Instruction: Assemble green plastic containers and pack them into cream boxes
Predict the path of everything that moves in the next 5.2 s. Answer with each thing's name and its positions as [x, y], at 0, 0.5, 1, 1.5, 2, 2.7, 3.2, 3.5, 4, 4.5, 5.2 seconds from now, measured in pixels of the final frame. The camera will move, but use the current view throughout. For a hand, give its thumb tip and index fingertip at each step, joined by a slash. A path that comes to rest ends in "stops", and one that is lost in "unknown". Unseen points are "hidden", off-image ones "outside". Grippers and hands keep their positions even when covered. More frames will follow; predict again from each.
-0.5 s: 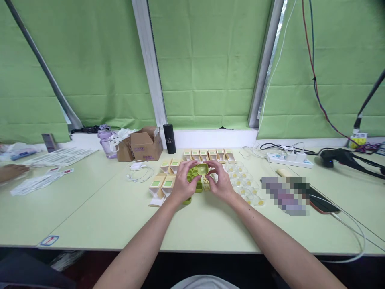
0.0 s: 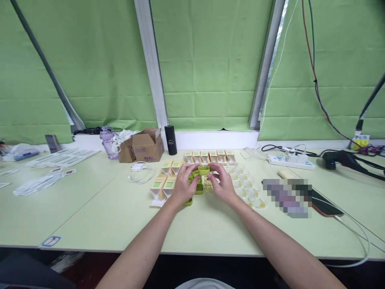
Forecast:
green plastic container shell: [204, 170] [203, 170] [204, 171] [206, 169] [204, 172] [193, 164] [194, 166] [194, 165] [195, 166] [197, 166] [198, 168]
left hand: [198, 175]/[200, 165] [199, 172]/[199, 166] [199, 172]/[202, 174] [200, 176]/[202, 175] [202, 178]/[205, 166] [197, 169]/[190, 159] [198, 172]/[191, 161] [198, 172]/[191, 161] [198, 172]/[191, 162] [201, 174]/[193, 163] [201, 175]/[194, 163]
right hand: [208, 174]/[208, 166] [208, 176]/[206, 166] [206, 178]/[205, 167] [207, 175]/[208, 167] [204, 176]/[205, 169] [212, 189]/[208, 191] [208, 192]/[207, 194] [210, 191]/[207, 193] [212, 172]/[211, 174] [214, 167]/[215, 168] [212, 168]/[211, 167]

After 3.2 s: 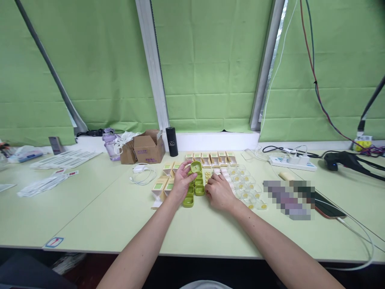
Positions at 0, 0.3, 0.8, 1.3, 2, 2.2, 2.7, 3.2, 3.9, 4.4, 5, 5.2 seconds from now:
green plastic container shell: [196, 167] [196, 167] [196, 167] [198, 168] [199, 169] [200, 169] [203, 172] stops
left hand: [199, 174]/[192, 163] [199, 174]/[192, 163] [200, 174]/[192, 163] [202, 175]/[194, 164] [203, 176]/[196, 165] [203, 177]/[197, 165] [206, 180]/[201, 167] [206, 181]/[202, 168] [206, 182]/[204, 170] [207, 185]/[205, 171] [206, 181]/[203, 169] [204, 179]/[201, 168]
right hand: [210, 194]/[208, 195] [211, 192]/[208, 194] [213, 174]/[212, 175] [215, 168]/[217, 170] [213, 169]/[212, 169] [216, 167]/[215, 169] [210, 172]/[213, 171] [210, 174]/[206, 172] [209, 176]/[206, 177] [208, 176]/[206, 179] [210, 179]/[203, 175] [210, 179]/[205, 167]

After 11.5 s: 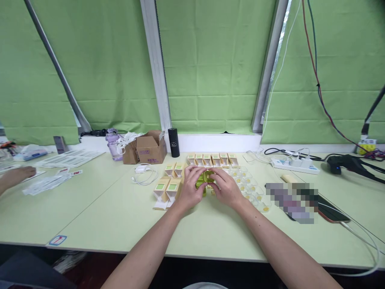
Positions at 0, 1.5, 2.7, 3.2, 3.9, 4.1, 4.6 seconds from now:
green plastic container shell: [205, 177] [206, 176] [207, 178] [205, 175] [200, 172] stops
white plastic insert: hidden hidden hidden hidden [223, 194] [222, 194] [221, 177]
left hand: [206, 182]/[209, 169] [206, 181]/[207, 169] [205, 182]/[210, 171] [208, 181]/[207, 169] [204, 178]/[200, 165] stops
right hand: [211, 181]/[207, 178] [211, 180]/[204, 179] [213, 173]/[210, 170] [220, 169]/[216, 165] [225, 194]/[221, 188] [226, 196]/[224, 192] [218, 175]/[218, 174]

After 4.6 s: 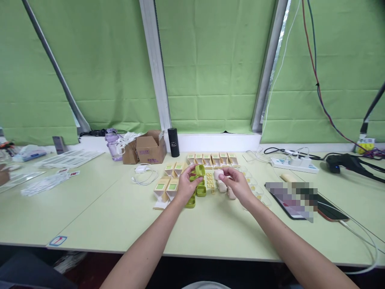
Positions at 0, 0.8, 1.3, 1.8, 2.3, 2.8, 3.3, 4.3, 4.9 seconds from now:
white plastic insert: [221, 177] [213, 173] [215, 174] [212, 169] [209, 173] [209, 174] [209, 174] [206, 171] [206, 174]
right hand: [219, 175]/[218, 174] [209, 174]/[214, 170] [210, 174]/[216, 170] [211, 172]/[212, 168] [209, 173]/[208, 174] [209, 173]/[208, 177] [208, 172]/[207, 175] [207, 174]/[209, 172] [207, 178]/[201, 168]

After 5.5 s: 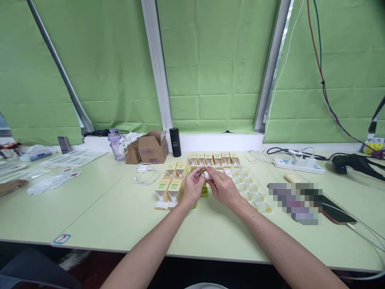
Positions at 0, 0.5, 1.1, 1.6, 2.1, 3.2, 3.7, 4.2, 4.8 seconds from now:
left hand: [207, 174]/[206, 167] [211, 178]/[208, 168] [212, 178]/[209, 168] [211, 178]/[208, 169] [212, 178]/[208, 168] [205, 181]/[213, 171] [208, 181]/[211, 169] [207, 175]/[204, 169] [202, 170]/[200, 170]
right hand: [208, 180]/[203, 167] [211, 180]/[207, 167] [212, 180]/[206, 171] [211, 180]/[205, 170] [211, 181]/[209, 166] [214, 169]/[213, 169] [217, 169]/[212, 173] [231, 185]/[229, 187] [258, 206]/[256, 210]

